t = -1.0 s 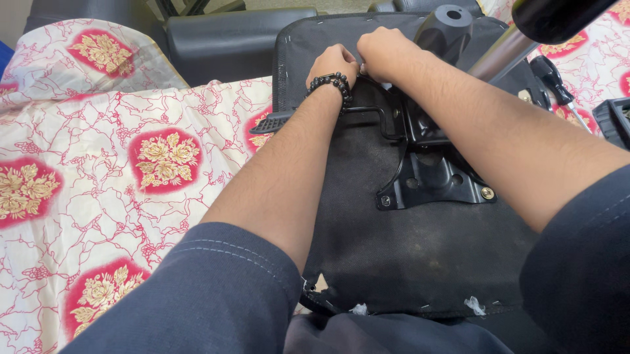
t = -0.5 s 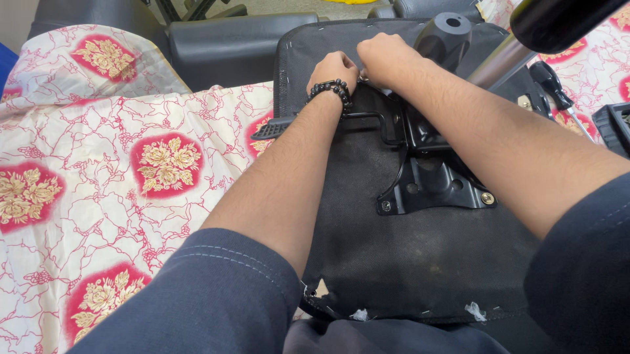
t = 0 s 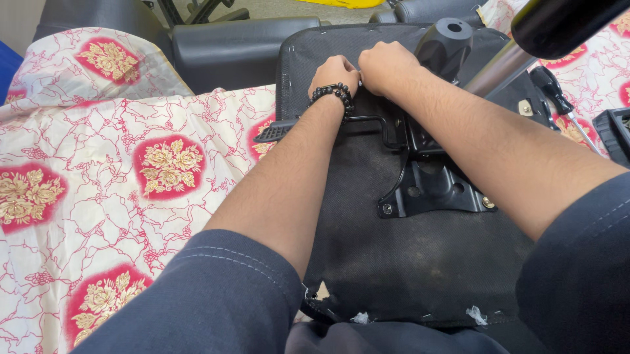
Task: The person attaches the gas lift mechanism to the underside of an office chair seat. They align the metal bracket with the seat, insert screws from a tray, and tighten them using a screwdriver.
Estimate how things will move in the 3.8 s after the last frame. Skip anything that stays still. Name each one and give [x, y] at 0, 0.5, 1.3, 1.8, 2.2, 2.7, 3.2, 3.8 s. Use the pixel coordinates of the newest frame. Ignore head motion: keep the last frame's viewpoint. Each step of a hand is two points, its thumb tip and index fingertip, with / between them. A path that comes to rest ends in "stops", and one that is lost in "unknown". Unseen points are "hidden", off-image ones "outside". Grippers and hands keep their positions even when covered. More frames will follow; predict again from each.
black-handled screwdriver: hidden [551, 126] [551, 126] [551, 126] [563, 124] [615, 138] [551, 230] [434, 74]
small metal screw: [359, 78] [361, 78] [366, 76] hidden hidden hidden [371, 77] [371, 82]
left hand: [355, 74]/[352, 73] [355, 67]/[351, 68] [365, 69]/[374, 71] [362, 71]/[362, 63] [362, 74]/[364, 69] [366, 70]/[376, 58] [355, 79]/[373, 55] [355, 74]/[363, 60]
right hand: [368, 76]/[375, 69] [371, 76]/[376, 69] [577, 133]/[567, 143] [538, 140]/[553, 130] [542, 139]/[552, 137] [573, 137]/[557, 144] [455, 177]/[448, 182] [390, 68]/[384, 73]

